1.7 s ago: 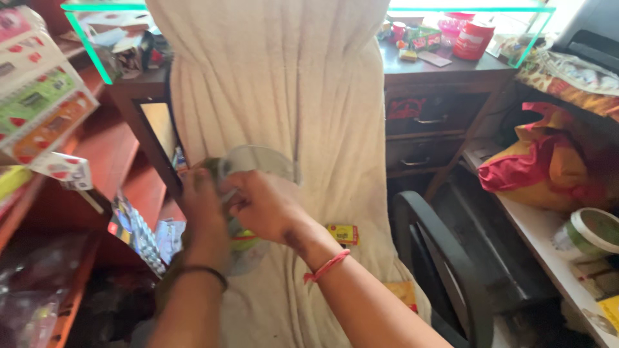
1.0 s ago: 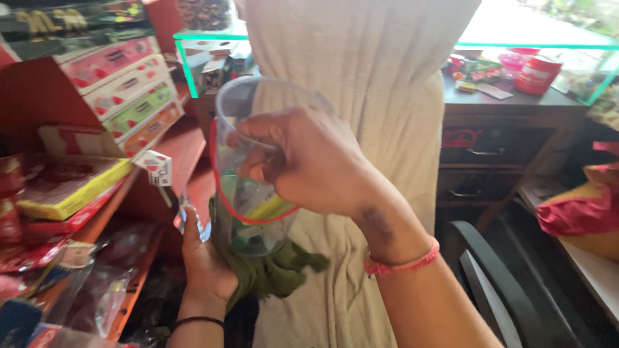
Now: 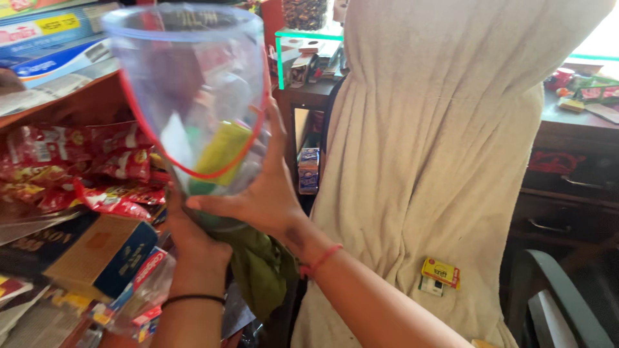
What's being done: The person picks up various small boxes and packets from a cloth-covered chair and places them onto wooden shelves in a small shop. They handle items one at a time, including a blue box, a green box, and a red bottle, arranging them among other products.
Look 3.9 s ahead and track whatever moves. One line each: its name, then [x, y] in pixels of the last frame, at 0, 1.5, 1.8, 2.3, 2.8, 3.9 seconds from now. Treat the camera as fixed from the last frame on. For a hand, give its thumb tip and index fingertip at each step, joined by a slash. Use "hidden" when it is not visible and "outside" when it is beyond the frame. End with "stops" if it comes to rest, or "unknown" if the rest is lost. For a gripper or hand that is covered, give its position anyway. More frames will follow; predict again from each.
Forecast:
clear plastic jar with red handle: [198, 116] outside outside outside outside hidden
olive green cloth: [259, 271] outside outside outside outside [189, 176]
left hand: [169, 177]/[203, 158] outside outside outside outside [189, 183]/[171, 146]
right hand: [197, 206]/[278, 103] outside outside outside outside [218, 191]/[252, 158]

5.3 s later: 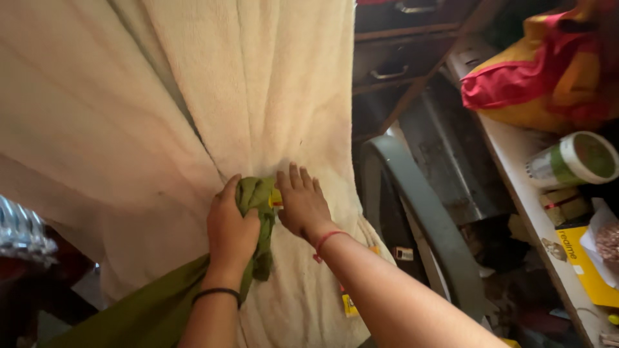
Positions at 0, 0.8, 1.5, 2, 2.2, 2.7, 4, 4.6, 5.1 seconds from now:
olive green cloth: [247, 242] [241, 204] [169, 233] [144, 252] [132, 274] [131, 252] hidden hidden hidden
small yellow soap packet: [277, 198] [254, 198] [200, 198] [177, 216] [168, 217] [148, 205] hidden hidden hidden
left hand: [251, 208]/[236, 174] [270, 182]/[254, 162] [174, 164]/[158, 106] [105, 130]/[129, 131] [115, 152]/[131, 131] [13, 135]/[45, 150] unknown
right hand: [285, 207]/[283, 170] [253, 216]/[249, 196] [210, 212]/[189, 173] [174, 228]/[153, 174] [184, 213]/[162, 164] [118, 235]/[103, 169] unknown

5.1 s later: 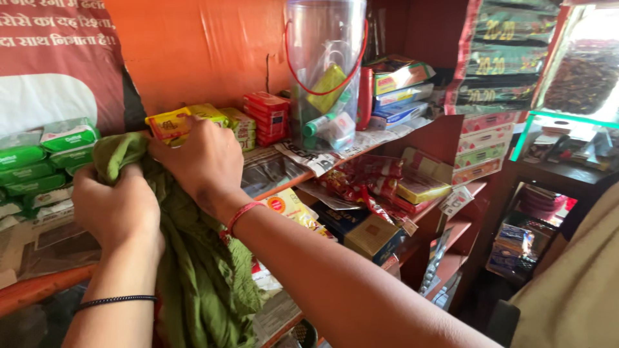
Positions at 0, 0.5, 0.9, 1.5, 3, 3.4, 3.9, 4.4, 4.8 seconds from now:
olive green cloth: [198, 251] [200, 245] [201, 246] [310, 257] outside outside outside outside outside
small yellow soap packet: [174, 124] [163, 119] [151, 126] stops
left hand: [132, 161]/[111, 162] [135, 163]/[110, 168] [145, 166]/[119, 157] [306, 157]/[284, 143] outside outside outside outside outside
right hand: [145, 146]/[181, 124] [158, 140]/[169, 116] [202, 143]/[192, 128] [326, 174]/[329, 137] outside outside outside outside outside

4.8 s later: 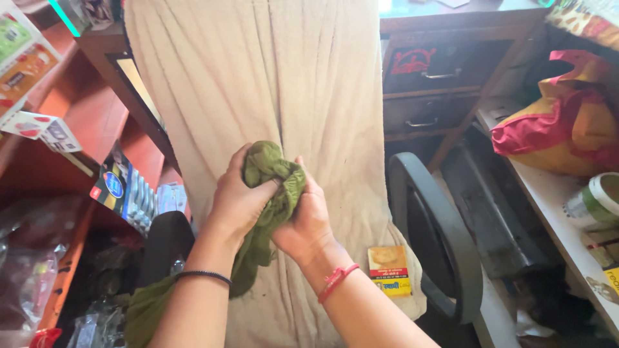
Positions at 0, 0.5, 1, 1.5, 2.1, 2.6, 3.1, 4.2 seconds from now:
olive green cloth: [266, 208] [236, 190] [156, 186] outside hidden hidden hidden hidden
small green soap packet: hidden hidden [176, 158] outside hidden hidden hidden hidden
left hand: [278, 175]/[257, 144] [224, 146]/[208, 130] [106, 130]/[94, 130] outside unknown
right hand: [293, 162]/[260, 157] [260, 140]/[220, 139] [174, 127]/[121, 122] outside unknown

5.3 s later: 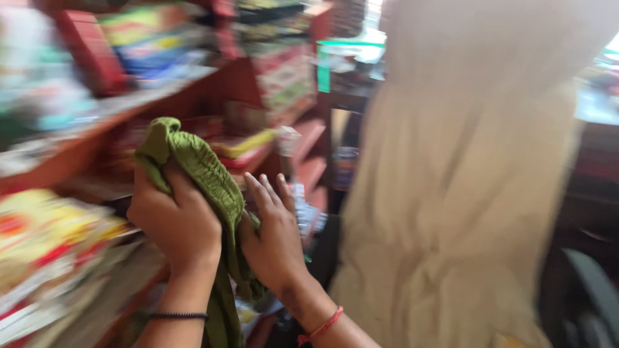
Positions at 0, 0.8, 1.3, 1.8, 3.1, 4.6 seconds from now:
olive green cloth: [213, 203] [441, 239] [460, 227] [469, 233] [443, 211] [260, 218]
flat yellow and orange packet: [513, 342] [513, 342] [513, 342] [479, 247] hidden [289, 157]
left hand: [164, 158]/[162, 129] [444, 206]/[439, 203] [467, 196]/[464, 197] [481, 214]/[472, 220] [460, 177]/[463, 191] [200, 140]/[203, 143]
right hand: [245, 218]/[248, 174] [457, 295]/[481, 281] [498, 320]/[522, 309] [481, 238]/[477, 228] [464, 186]/[436, 182] [296, 150]/[303, 132]

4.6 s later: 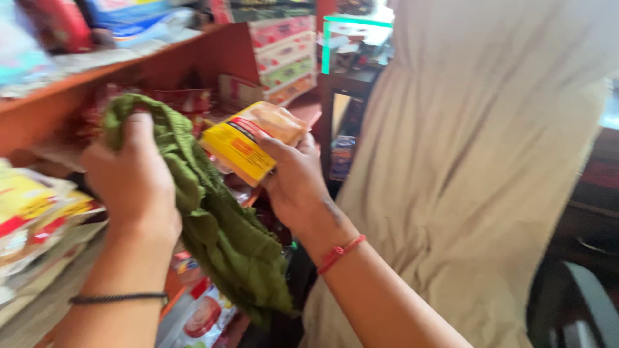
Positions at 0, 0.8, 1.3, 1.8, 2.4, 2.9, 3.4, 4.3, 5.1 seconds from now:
olive green cloth: [213, 208] outside outside outside outside outside outside hidden outside
flat yellow and orange packet: [254, 140] outside outside outside outside stops
left hand: [138, 114]/[146, 118] outside unknown
right hand: [258, 133]/[270, 113] outside outside outside outside outside outside outside outside

